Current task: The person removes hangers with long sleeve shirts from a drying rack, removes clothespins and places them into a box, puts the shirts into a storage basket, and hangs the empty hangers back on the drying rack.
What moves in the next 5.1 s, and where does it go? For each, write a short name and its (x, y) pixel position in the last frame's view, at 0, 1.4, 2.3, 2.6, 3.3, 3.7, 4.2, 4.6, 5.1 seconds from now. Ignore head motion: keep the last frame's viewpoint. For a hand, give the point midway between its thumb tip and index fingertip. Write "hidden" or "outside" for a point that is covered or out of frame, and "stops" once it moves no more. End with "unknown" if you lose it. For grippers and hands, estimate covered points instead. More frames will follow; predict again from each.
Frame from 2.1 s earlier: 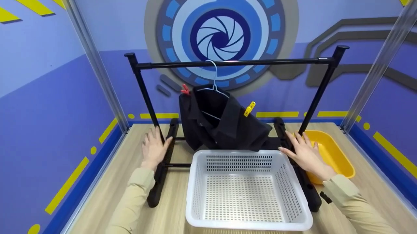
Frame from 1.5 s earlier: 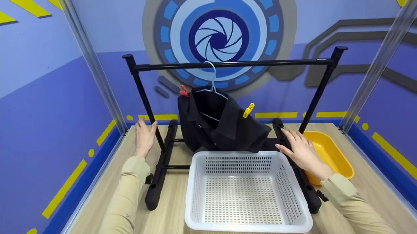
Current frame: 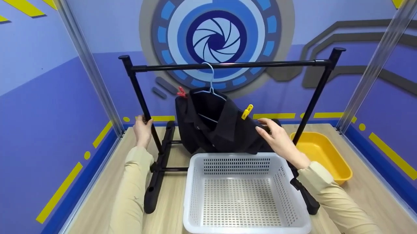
black long-sleeve shirt: (218, 127) (217, 128) (226, 124) (231, 122) (238, 121) (240, 120) (239, 125) (240, 133) (240, 145)
light blue hanger: (212, 92) (211, 92) (221, 86) (231, 82) (243, 81) (248, 77) (246, 82) (244, 92) (239, 107)
yellow clothespin: (247, 112) (247, 112) (260, 104) (270, 101) (287, 101) (292, 99) (293, 101) (293, 108) (289, 119)
red clothespin: (181, 92) (181, 92) (190, 89) (194, 85) (200, 83) (201, 80) (195, 87) (193, 98) (189, 119)
right hand: (259, 126) (255, 130) (269, 120) (279, 118) (295, 119) (301, 119) (305, 123) (305, 128) (303, 137)

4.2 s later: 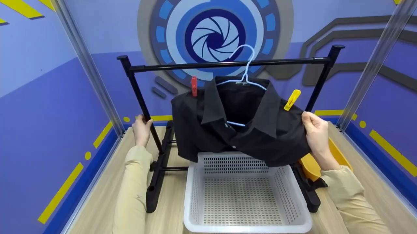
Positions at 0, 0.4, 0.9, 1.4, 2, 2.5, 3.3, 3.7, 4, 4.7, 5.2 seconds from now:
black long-sleeve shirt: (238, 124) (240, 132) (240, 144) (241, 152) (241, 159) stops
light blue hanger: (245, 81) (243, 90) (238, 106) (237, 116) (237, 127) stops
yellow clothespin: (292, 99) (292, 107) (289, 118) (287, 126) (285, 135) (282, 137) stops
red clothespin: (194, 86) (192, 97) (189, 118) (189, 131) (191, 142) (191, 146) (192, 147) (193, 146) (193, 147) (193, 146) (194, 143)
left hand: (154, 121) (154, 121) (153, 121) (154, 121) (153, 121) (153, 121) (153, 121) (152, 127) (157, 130) (182, 141) (190, 146)
right hand: (304, 121) (304, 126) (303, 135) (300, 142) (299, 151) (300, 153) (295, 153) stops

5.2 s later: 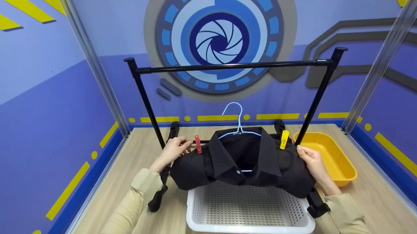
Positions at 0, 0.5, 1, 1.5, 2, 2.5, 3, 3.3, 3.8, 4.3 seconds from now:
yellow clothespin: (284, 139) (285, 138) (284, 139) (283, 140) (281, 144) (277, 148) (277, 148) (277, 148) (278, 151) (279, 152)
left hand: (194, 147) (196, 151) (201, 153) (198, 153) (196, 155) stops
right hand: (299, 154) (298, 153) (299, 153) (296, 154) (296, 153) (298, 150) (293, 150) (290, 148) (283, 149) (285, 148)

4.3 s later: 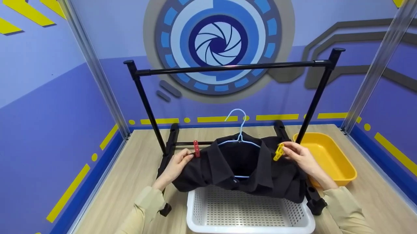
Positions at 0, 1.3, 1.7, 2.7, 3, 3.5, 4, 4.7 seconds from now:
yellow clothespin: (279, 152) (288, 150) (286, 148) (297, 141) (303, 139) (310, 141) (315, 143) (317, 151)
right hand: (284, 149) (296, 145) (296, 145) (304, 137) (309, 136) (316, 138) (321, 140) (316, 154)

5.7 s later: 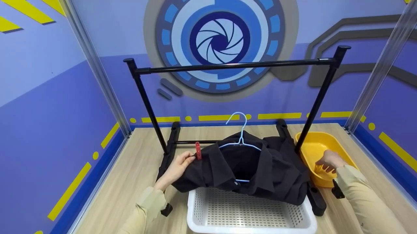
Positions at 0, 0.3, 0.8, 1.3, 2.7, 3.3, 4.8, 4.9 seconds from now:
right hand: (320, 166) (320, 166) (322, 166) (319, 165) (291, 145) (277, 143) (240, 145) (239, 146)

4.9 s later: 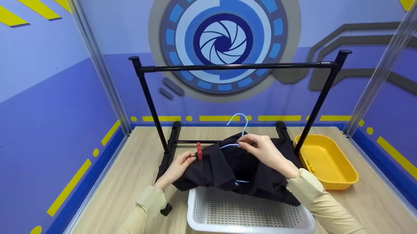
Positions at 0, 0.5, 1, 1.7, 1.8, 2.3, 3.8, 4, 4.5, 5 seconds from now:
light blue hanger: (241, 140) (242, 136) (243, 142) (243, 143) (243, 143) (243, 143) (245, 143) (245, 143) (245, 143) (246, 131)
red clothespin: (199, 151) (199, 151) (199, 150) (200, 150) (200, 150) (200, 148) (202, 143) (202, 142) (207, 140) (214, 135)
right hand: (241, 146) (228, 150) (216, 149) (203, 148) (201, 148) (200, 150) (203, 144) (203, 142) (209, 140) (218, 134)

